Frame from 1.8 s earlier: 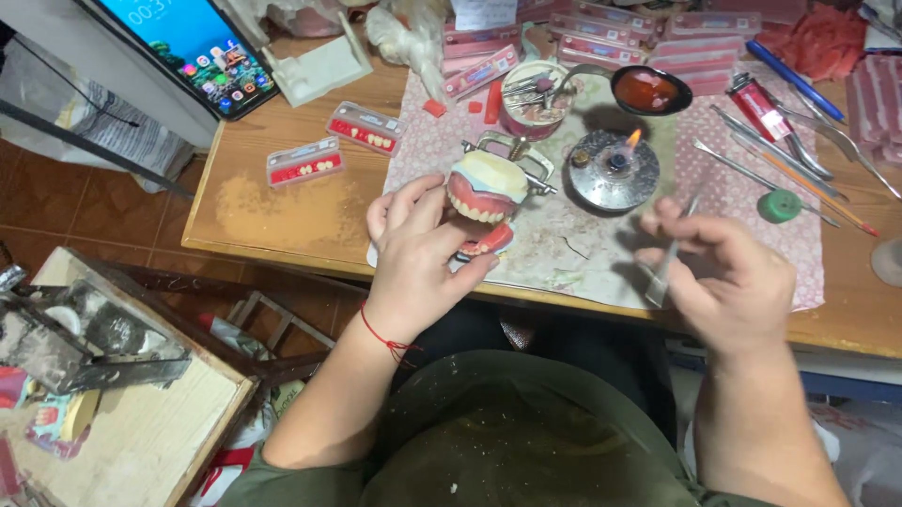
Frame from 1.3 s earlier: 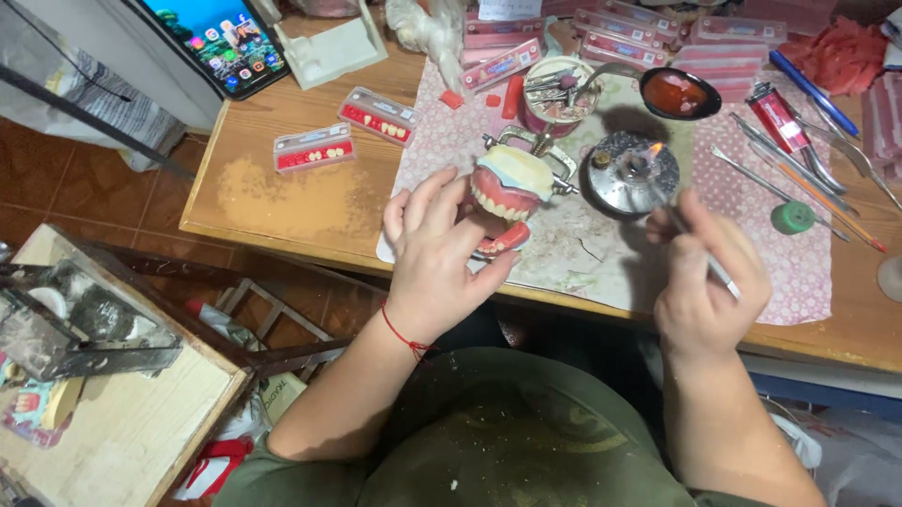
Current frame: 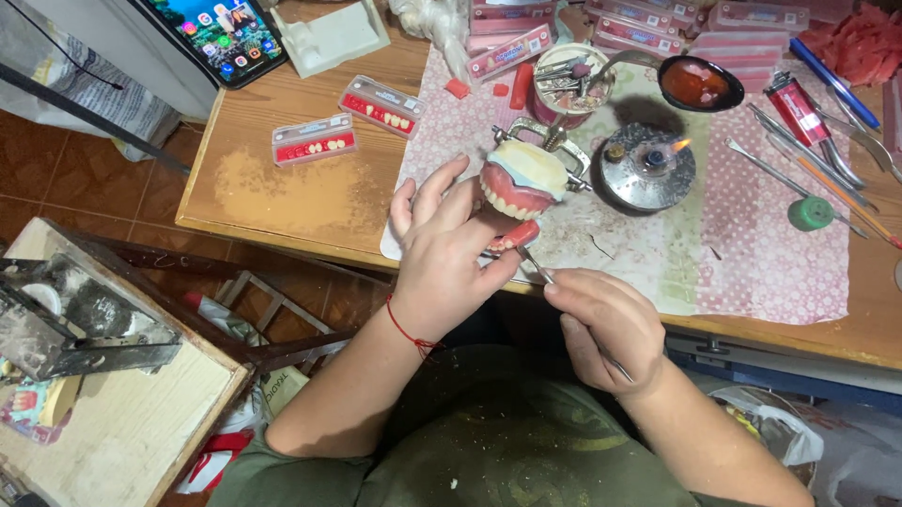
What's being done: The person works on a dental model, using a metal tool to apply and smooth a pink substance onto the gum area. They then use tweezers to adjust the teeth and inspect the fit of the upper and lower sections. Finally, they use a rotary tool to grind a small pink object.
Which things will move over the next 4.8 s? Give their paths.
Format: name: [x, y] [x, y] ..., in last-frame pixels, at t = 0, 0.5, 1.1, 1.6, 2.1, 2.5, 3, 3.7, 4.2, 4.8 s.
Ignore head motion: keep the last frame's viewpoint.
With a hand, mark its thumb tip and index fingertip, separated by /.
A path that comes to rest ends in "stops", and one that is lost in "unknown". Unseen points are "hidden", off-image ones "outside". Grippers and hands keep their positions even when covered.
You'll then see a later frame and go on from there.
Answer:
metal wax spatula: [572, 313] [549, 291] [539, 277] [615, 264] [636, 312] [566, 246] [558, 232] [561, 238] [814, 294] outside
left hand: [517, 246]/[509, 234] [515, 250]/[524, 223] [517, 252]/[528, 223] [522, 256]/[521, 214] [521, 254]/[513, 204] [512, 260]/[480, 199] [507, 258]/[472, 202] [507, 259]/[468, 206] [519, 264]/[474, 200] [524, 275]/[468, 207]
right hand: [572, 319]/[551, 294] [557, 321]/[539, 295] [552, 310]/[532, 288] [577, 237]/[553, 246] [596, 258]/[580, 251] [523, 238]/[561, 237] [526, 226]/[554, 238] [525, 222]/[563, 237] [672, 241]/[719, 294] outside

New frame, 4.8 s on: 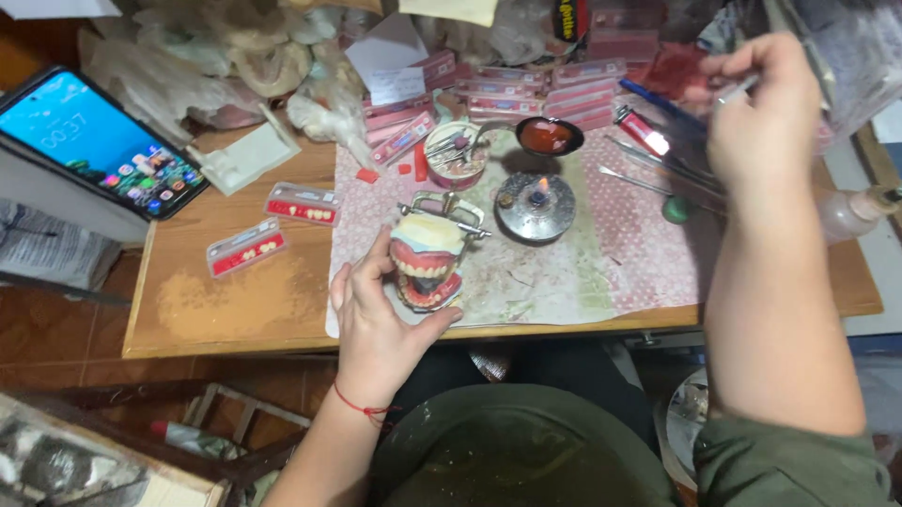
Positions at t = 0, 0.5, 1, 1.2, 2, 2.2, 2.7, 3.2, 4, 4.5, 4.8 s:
denture model on metal articulator: [427, 256] [427, 259] [427, 259] [427, 259] [430, 265] [441, 280] [455, 288] [458, 290] [452, 296] [444, 282] [447, 283]
metal wax spatula: [734, 92] [665, 165] [607, 226] [622, 234] stops
left hand: [458, 317]/[390, 271] [434, 322]/[367, 266] [362, 267]/[335, 209] [369, 242]/[359, 193] [433, 256]/[439, 213] [442, 271]/[441, 224] [467, 285]/[462, 234] [479, 331]/[462, 236] [476, 331]/[443, 254] [470, 327]/[422, 243] [471, 329]/[429, 239]
right hand: [734, 92]/[730, 71] [646, 249]/[634, 238] [610, 234]/[609, 220] [591, 245]/[599, 221] [434, 322]/[457, 268] [444, 338]/[467, 280] [460, 329]/[480, 283] [469, 330]/[481, 291] [451, 355]/[474, 281] [581, 246]/[591, 229] [717, 209]/[704, 196]

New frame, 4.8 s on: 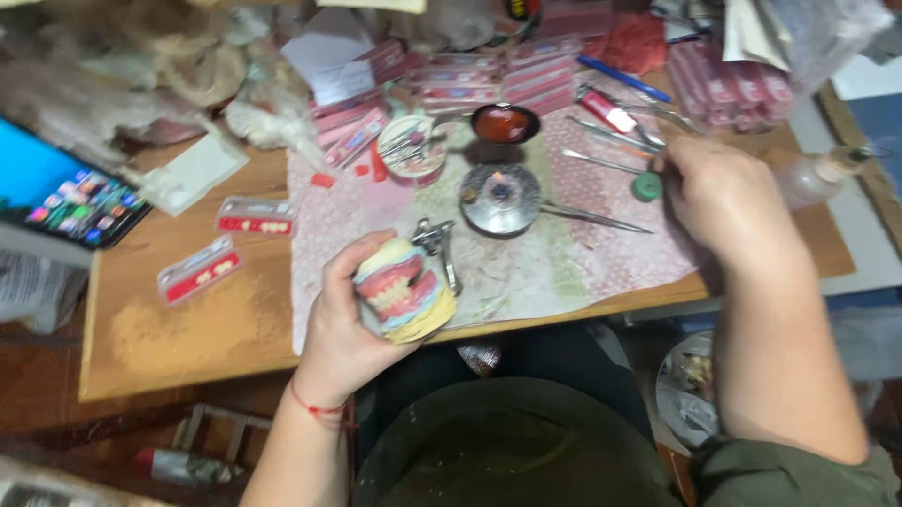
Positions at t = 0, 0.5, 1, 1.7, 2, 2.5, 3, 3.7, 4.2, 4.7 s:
denture model on metal articulator: [404, 289] [392, 290] [385, 291] [384, 292] [384, 292] [384, 292] [384, 292] [388, 293] [377, 297] [382, 289]
thin metal carving tool: [620, 166] [690, 170] [523, 328] [501, 346] [501, 345] [503, 350] [500, 358] [594, 274] [640, 174] [645, 193]
left hand: [435, 334]/[379, 245] [428, 335]/[379, 240] [427, 326]/[371, 247] [426, 329]/[370, 247] [427, 327]/[369, 247] [425, 327]/[370, 247] [424, 325]/[370, 248] [422, 333]/[370, 248] [414, 318]/[370, 246] [411, 351]/[380, 231]
right hand: [677, 182]/[664, 170] [699, 185]/[682, 171] [448, 322]/[455, 313] [423, 326]/[423, 320] [421, 325]/[425, 321] [422, 325]/[424, 324] [422, 331]/[428, 328] [552, 252]/[530, 272] [661, 186]/[663, 169] [411, 333]/[433, 257]

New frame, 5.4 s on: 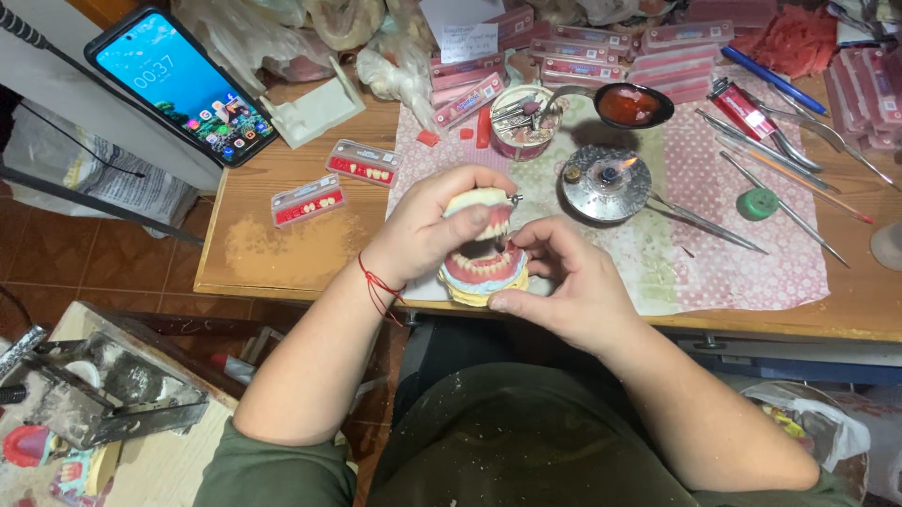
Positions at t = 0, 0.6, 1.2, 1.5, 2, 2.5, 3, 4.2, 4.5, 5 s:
denture model on metal articulator: [482, 249] [476, 232] [471, 232] [471, 231] [471, 231] [472, 231] [465, 231] [484, 254] [477, 256] [474, 266]
left hand: [488, 212]/[509, 184] [492, 207]/[522, 183] [486, 209]/[515, 185] [482, 203]/[513, 183] [483, 202]/[512, 184] [484, 192]/[512, 178] [459, 142]/[492, 162] [495, 305]/[488, 203] [497, 305]/[468, 209] [503, 312]/[463, 221]
right hand: [493, 304]/[518, 243] [489, 293]/[495, 263] [486, 279]/[485, 274] [488, 280]/[491, 276] [490, 281]/[493, 278] [492, 293]/[492, 248] [481, 315]/[512, 201] [491, 316]/[514, 210] [494, 319]/[533, 233] [478, 324]/[531, 278]

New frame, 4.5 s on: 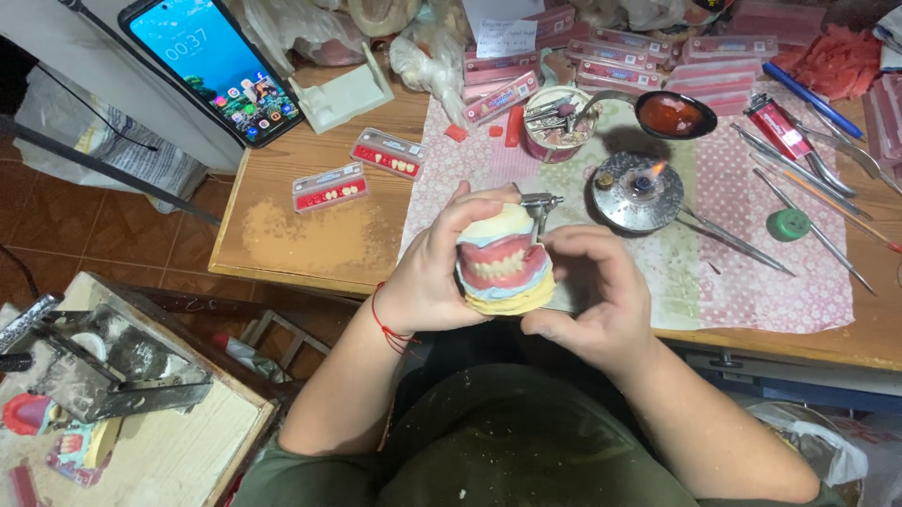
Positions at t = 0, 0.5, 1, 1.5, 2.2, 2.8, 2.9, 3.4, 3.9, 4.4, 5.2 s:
denture model on metal articulator: [503, 259] [502, 270] [510, 261] [503, 250] [498, 256] [502, 261] [501, 262] [486, 267] [483, 281] [531, 214] [544, 214]
metal wax spatula: [734, 242] [734, 242] [734, 242] [734, 242] [734, 242] [734, 242] [734, 242] [734, 242] [727, 250] [734, 209] [772, 163]
translucent plastic torch bottle: [891, 283] [891, 283] [891, 283] outside [576, 299] [861, 284] outside outside stops
left hand: [520, 310]/[500, 211] [526, 317]/[495, 222] [522, 304]/[501, 221] [521, 299]/[491, 202] [521, 316]/[486, 208] [516, 325]/[489, 212] [509, 323]/[487, 213] [492, 330]/[472, 218] [489, 347]/[464, 232] [557, 279]/[497, 152] [567, 278]/[516, 159]
right hand: [515, 324]/[561, 240] [503, 328]/[561, 286] [614, 275]/[630, 269] outside [549, 335]/[585, 277] [810, 288]/[892, 265] outside [860, 280]/[880, 270] [739, 257]/[728, 239] [738, 197]/[711, 189] [788, 148]/[755, 146]

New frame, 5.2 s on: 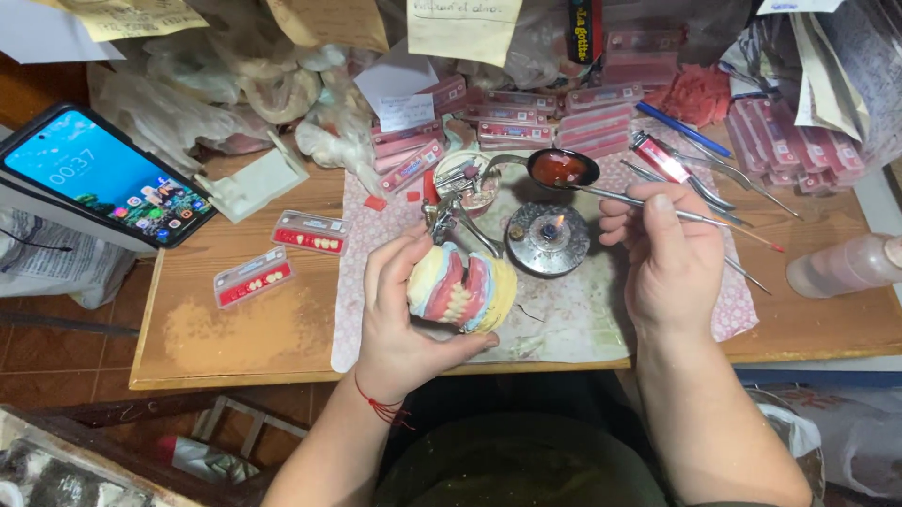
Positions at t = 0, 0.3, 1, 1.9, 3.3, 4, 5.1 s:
metal wax spatula: [651, 206] [654, 202] [635, 233] [570, 306] [597, 319] [590, 325] [570, 294]
left hand: [495, 342]/[424, 241] [493, 342]/[423, 240] [493, 347]/[426, 247] [490, 351]/[434, 246] [495, 354]/[436, 257] [493, 354]/[433, 250] [492, 349]/[429, 246]
right hand: [659, 195]/[636, 192] [665, 196]/[639, 193] [652, 229]/[631, 229] [588, 312]/[570, 303] [610, 327]/[589, 310] [605, 336]/[583, 318] [593, 292]/[568, 286]

